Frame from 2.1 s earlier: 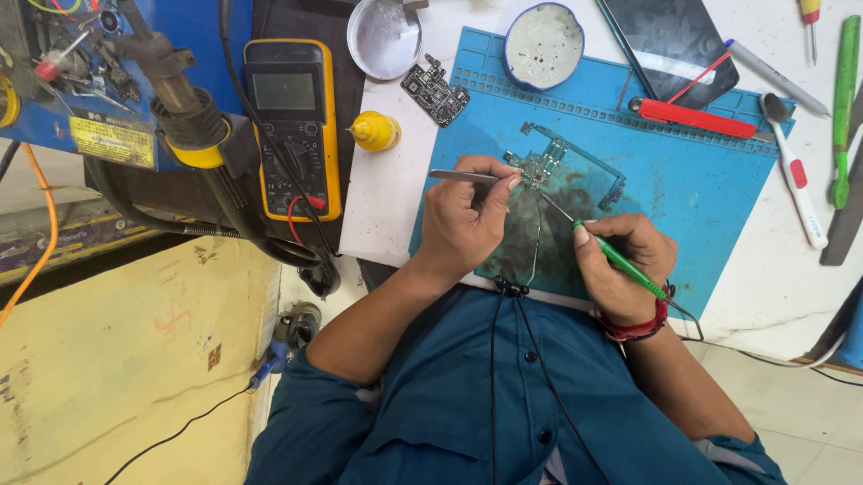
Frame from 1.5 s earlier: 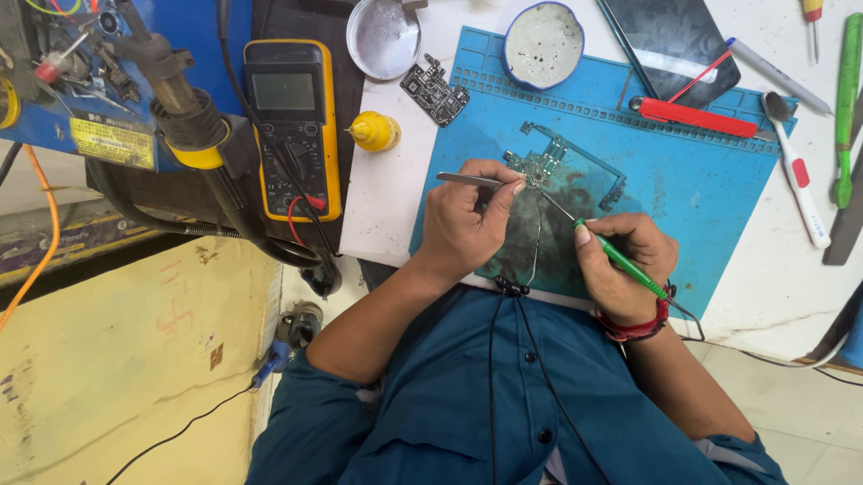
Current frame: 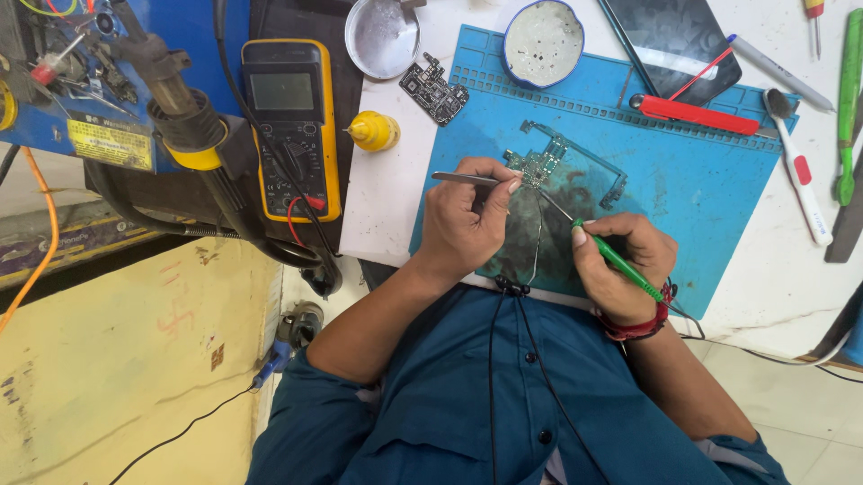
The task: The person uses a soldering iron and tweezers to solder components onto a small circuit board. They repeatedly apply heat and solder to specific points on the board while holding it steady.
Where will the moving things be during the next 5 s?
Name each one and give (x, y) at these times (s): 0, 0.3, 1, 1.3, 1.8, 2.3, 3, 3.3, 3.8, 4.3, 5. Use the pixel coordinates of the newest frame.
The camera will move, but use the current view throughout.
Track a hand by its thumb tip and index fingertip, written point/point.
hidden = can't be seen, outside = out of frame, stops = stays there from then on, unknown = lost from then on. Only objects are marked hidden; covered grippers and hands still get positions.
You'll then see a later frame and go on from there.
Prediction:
green soldering iron: (610, 252) (609, 251) (604, 250) (603, 249) (601, 247) (608, 252) (610, 249) (610, 249) (610, 249) (610, 248) (600, 222)
metal tweezers: (479, 179) (478, 178) (472, 178) (472, 177) (472, 177) (472, 177) (472, 177) (472, 177) (471, 177) (469, 175) (502, 179)
left hand: (513, 180)/(506, 174) (513, 178)/(505, 174) (508, 178)/(503, 173) (508, 176)/(502, 172) (510, 176)/(501, 171) (509, 177)/(501, 171) (509, 176)/(502, 170) (508, 176)/(502, 172) (508, 176)/(501, 172) (506, 175)/(499, 171) (499, 200)/(496, 145)
right hand: (579, 229)/(591, 228) (579, 228)/(590, 229) (575, 228)/(585, 227) (574, 229)/(582, 226) (573, 229)/(580, 224) (578, 228)/(591, 228) (582, 226)/(593, 225) (584, 226)/(592, 226) (583, 225)/(594, 225) (584, 226)/(593, 224) (559, 225)/(585, 190)

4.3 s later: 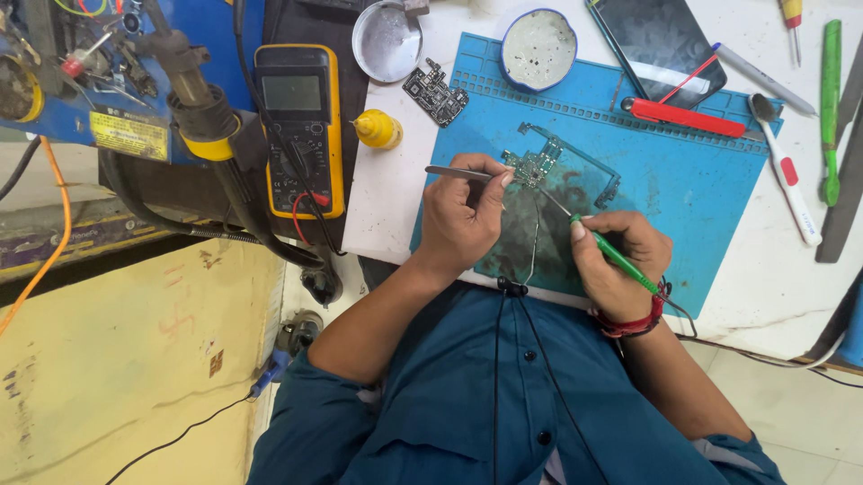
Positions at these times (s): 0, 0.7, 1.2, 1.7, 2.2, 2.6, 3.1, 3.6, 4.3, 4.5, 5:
green soldering iron: (605, 247) (596, 220) (569, 183) (632, 190) (628, 253) (607, 206) (574, 195) (605, 228) (597, 245) stops
metal tweezers: (471, 174) (502, 179) (500, 228) (467, 235) (470, 193) (469, 169) (468, 167) (467, 163) (477, 164) stops
green circuit board with long arm: (534, 167) (534, 167) (523, 168) (535, 179) (535, 179) (535, 179) (527, 183) stops
left hand: (506, 174)/(500, 171) (500, 199)/(497, 146) (501, 241)/(501, 213) (481, 224)/(481, 185) (505, 191)/(502, 163) (503, 168)/(505, 154) (501, 166)/(501, 157) (502, 165)/(503, 158) stops
right hand: (580, 225)/(589, 223) (556, 224)/(581, 189) (535, 200)/(552, 157) (614, 203)/(638, 167) (612, 239)/(615, 233) (550, 224)/(588, 173) (547, 215)/(552, 174) (585, 207)/(594, 200) (570, 221)/(584, 224) stops

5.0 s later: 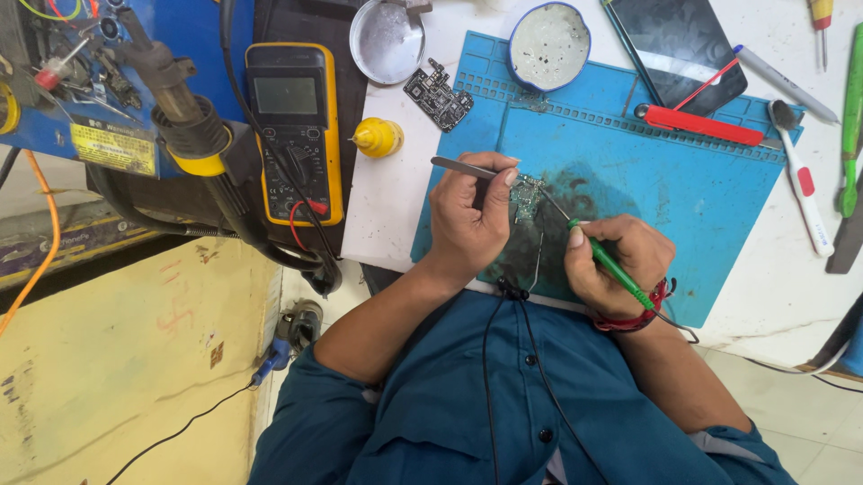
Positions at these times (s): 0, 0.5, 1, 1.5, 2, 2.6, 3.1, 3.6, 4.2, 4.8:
green soldering iron: (603, 255) (602, 254) (602, 253) (602, 256) (601, 254) (611, 256) (555, 226) (559, 214) (587, 205) (613, 251)
metal tweezers: (477, 171) (477, 171) (475, 169) (475, 170) (475, 170) (475, 171) (434, 184) (400, 234) (446, 202) (470, 190)
green circuit board with long arm: (526, 197) (526, 197) (526, 197) (526, 197) (526, 197) (526, 197) (515, 210) (519, 197) (529, 177) (535, 180)
left hand: (510, 168)/(510, 163) (509, 169)/(509, 164) (509, 168)/(509, 162) (508, 169)/(508, 163) (508, 169)/(508, 163) (508, 169)/(508, 163) (467, 182)/(465, 170) (439, 225)/(432, 208) (485, 197)/(483, 179) (505, 189)/(505, 181)
right hand: (575, 229)/(588, 234) (575, 229)/(587, 231) (574, 227)/(585, 231) (576, 229)/(587, 233) (574, 228)/(585, 233) (588, 225)/(601, 228) (533, 235)/(532, 195) (511, 217)/(542, 186) (549, 207)/(581, 162) (587, 227)/(594, 230)

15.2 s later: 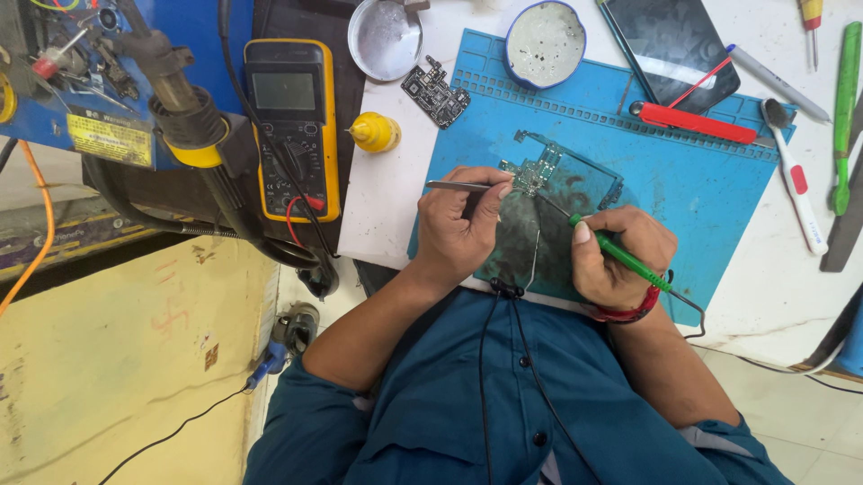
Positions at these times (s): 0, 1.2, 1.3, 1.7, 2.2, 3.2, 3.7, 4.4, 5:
green soldering iron: (610, 247) (611, 247) (611, 247) (613, 247) (611, 245) (609, 245) (609, 244) (614, 248) (666, 218)
metal tweezers: (471, 187) (472, 187) (472, 187) (472, 187) (471, 185) (471, 186) (471, 186) (471, 185) (470, 239)
left hand: (505, 184)/(505, 176) (505, 185)/(505, 176) (505, 184)/(505, 176) (505, 183)/(505, 175) (504, 183)/(504, 175) (505, 183)/(504, 175) (506, 182)/(505, 174) (504, 182)/(503, 174) (500, 232)/(496, 215)
right hand: (582, 222)/(588, 225) (582, 221)/(589, 227) (582, 221)/(589, 227) (581, 221)/(586, 226) (583, 218)/(590, 225) (580, 218)/(588, 225) (581, 217)/(590, 222) (586, 221)/(593, 227) (637, 186)/(645, 184)

